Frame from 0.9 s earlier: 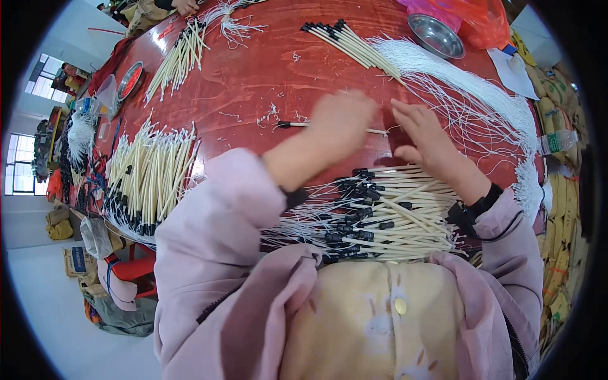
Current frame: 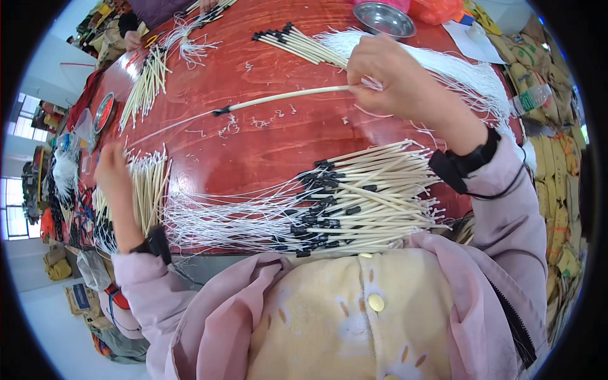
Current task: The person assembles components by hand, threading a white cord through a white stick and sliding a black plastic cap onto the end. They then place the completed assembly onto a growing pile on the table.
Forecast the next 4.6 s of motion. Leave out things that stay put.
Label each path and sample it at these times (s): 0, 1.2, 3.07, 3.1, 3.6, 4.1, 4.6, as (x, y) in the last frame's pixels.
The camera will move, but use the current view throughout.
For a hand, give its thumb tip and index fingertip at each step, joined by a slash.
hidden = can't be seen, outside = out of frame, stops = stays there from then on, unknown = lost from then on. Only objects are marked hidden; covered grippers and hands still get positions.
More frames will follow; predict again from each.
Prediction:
white stick with black cap and threaded cord: (288, 94) (353, 158) stops
thin white cord: hidden (364, 110) (320, 119) stops
white stick with black cap: hidden hidden hidden hidden (288, 49) (262, 55) (194, 169)
left hand: (121, 143)/(120, 144) (306, 120)/(302, 129) (325, 74)/(323, 65) (330, 72)/(329, 65) (343, 69)/(345, 67) (312, 60)/(315, 52) (217, 157)/(217, 151)
right hand: (364, 93)/(368, 89) (415, 145)/(409, 116) (382, 160)/(384, 114) (381, 160)/(384, 115) (377, 157)/(385, 115) (379, 152)/(385, 113) (380, 147)/(384, 113)

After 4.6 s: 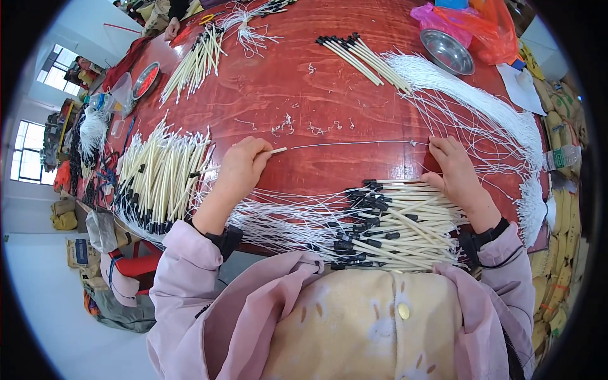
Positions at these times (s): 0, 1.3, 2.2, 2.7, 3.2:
thin white cord: (354, 142) (377, 111) (368, 110) (354, 149) (354, 149)
white stick with black cap: (239, 161) (307, 143) (275, 139) (244, 152) (226, 158)
left hand: (265, 153)/(266, 148) (337, 131)/(335, 126) (308, 126)/(301, 119) (285, 144)/(279, 136) (267, 152)/(269, 146)

